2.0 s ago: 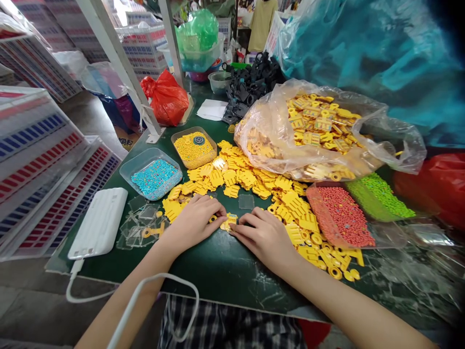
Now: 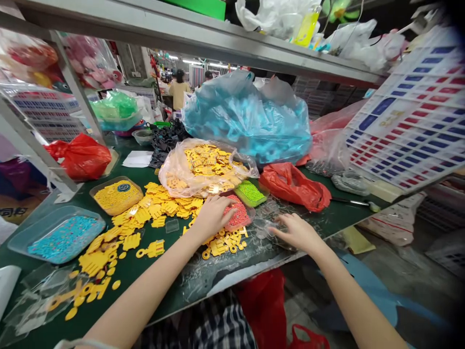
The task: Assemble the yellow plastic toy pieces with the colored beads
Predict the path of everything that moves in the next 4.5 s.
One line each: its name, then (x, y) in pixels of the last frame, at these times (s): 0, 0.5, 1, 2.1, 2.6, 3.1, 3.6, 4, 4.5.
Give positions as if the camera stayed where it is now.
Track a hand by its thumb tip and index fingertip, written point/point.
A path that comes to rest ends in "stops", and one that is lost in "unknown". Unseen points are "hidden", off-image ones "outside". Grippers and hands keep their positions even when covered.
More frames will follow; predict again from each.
small clear plastic cover: hidden (270, 230) (153, 259) (162, 263) (161, 239) (159, 239) (154, 250) stops
left hand: (235, 209)/(234, 206) (183, 213)/(187, 212) (151, 261)/(162, 246) (153, 238)/(154, 242) (154, 239)/(162, 228) (158, 249)/(159, 234) (155, 261)/(155, 247) stops
right hand: (270, 225)/(275, 224) (264, 224)/(263, 225) (155, 254)/(153, 256) (161, 267)/(169, 263) (159, 238)/(171, 242) (162, 240)/(166, 239) (161, 249)/(155, 241) (161, 252)/(157, 242) (161, 254)/(158, 245)

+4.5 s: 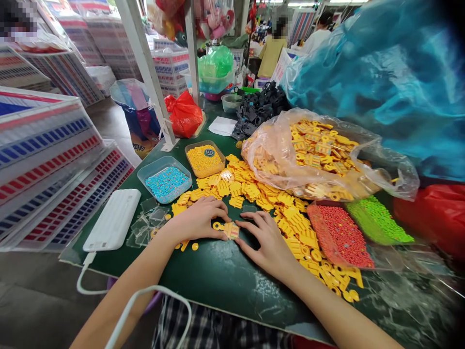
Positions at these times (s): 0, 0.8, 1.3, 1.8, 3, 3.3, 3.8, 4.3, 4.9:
yellow plastic toy piece with ring handle: (229, 230) (240, 228) (243, 227) hidden hidden hidden hidden hidden hidden
small clear plastic cover: (232, 231) (243, 229) (249, 227) hidden hidden hidden hidden hidden hidden
yellow plastic toy piece with ring handle: hidden hidden hidden hidden hidden hidden (248, 236) (245, 238) (241, 242)
left hand: (227, 239)/(228, 225) (236, 238)/(240, 224) (250, 231)/(233, 231) (235, 209)/(238, 197) (248, 224)/(254, 214) (234, 204)/(242, 196) (239, 210)/(231, 212) (240, 233)/(234, 234) (247, 234)/(238, 229)
right hand: (236, 238)/(234, 225) (241, 230)/(241, 231) (246, 233)/(259, 245) (333, 137)/(331, 141) (287, 210)/(281, 204) (286, 212)/(289, 211) (245, 241)/(246, 241) (249, 250)/(255, 237) (245, 248)/(250, 236)

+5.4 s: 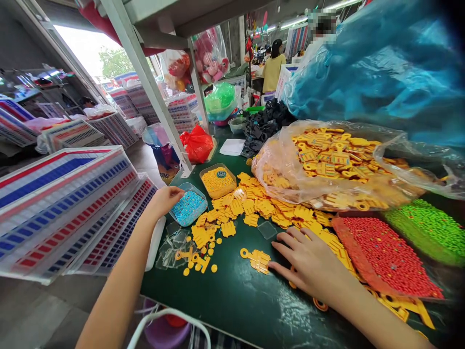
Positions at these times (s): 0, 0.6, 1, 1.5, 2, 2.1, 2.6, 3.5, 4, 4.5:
left hand: (185, 193)/(186, 195) (189, 202)/(195, 201) (187, 212)/(189, 212) (190, 221)/(189, 221) (216, 211)/(217, 210) (239, 227)/(240, 225) (260, 253)/(262, 251) (260, 248)/(263, 247) (260, 249)/(264, 247) (264, 251)/(263, 253)
right hand: (267, 259)/(274, 249) (264, 268)/(269, 262) (261, 267)/(262, 260) (263, 267)/(261, 258) (257, 269)/(260, 255) (258, 268)/(261, 255) stops

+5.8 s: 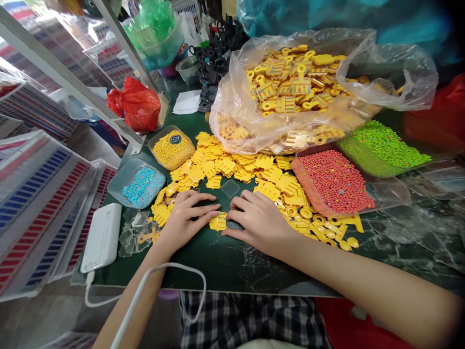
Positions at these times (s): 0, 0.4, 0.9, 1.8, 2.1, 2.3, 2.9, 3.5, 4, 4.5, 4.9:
left hand: (216, 213)/(221, 207) (131, 176)/(137, 177) (173, 159)/(178, 158) (207, 203)/(209, 201) (220, 221)/(224, 218) (220, 221)/(225, 216) (223, 221)/(230, 216) (217, 224)/(225, 219) (206, 207)/(209, 197) (349, 175)/(343, 175) (333, 193)/(332, 195)
right hand: (222, 233)/(231, 221) (224, 218)/(233, 218) (226, 233)/(231, 226) (222, 231)/(227, 228) (224, 232)/(231, 225) (224, 231)/(232, 226) (225, 231)/(233, 224) (226, 232)/(235, 225) (223, 215)/(237, 209) unknown

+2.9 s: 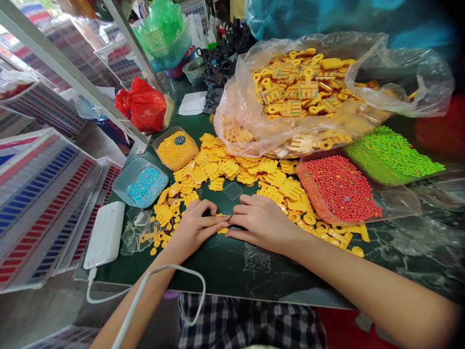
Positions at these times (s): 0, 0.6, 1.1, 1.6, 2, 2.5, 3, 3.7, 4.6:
left hand: (225, 224)/(231, 219) (219, 227)/(226, 222) (208, 209)/(211, 199) (356, 183)/(350, 182) (338, 200)/(337, 201) (337, 197)/(340, 203) (251, 208)/(249, 197) (219, 226)/(226, 216) (218, 227)/(228, 221)
right hand: (227, 234)/(235, 227) (227, 235)/(237, 228) (225, 218)/(239, 212) unknown

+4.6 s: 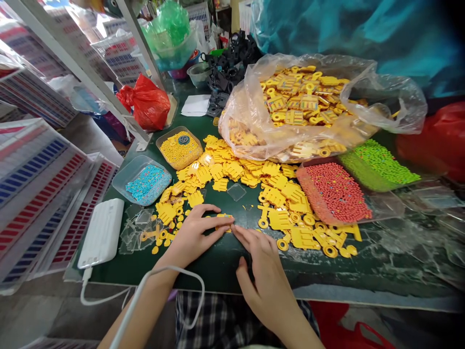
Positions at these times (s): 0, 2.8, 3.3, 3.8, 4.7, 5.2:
left hand: (223, 226)/(232, 220) (206, 213)/(205, 213) (210, 217)/(209, 216) (215, 220)/(215, 216) (217, 222)/(220, 217) (218, 222)/(221, 217)
right hand: (244, 257)/(234, 230) (373, 152)/(393, 170) unknown

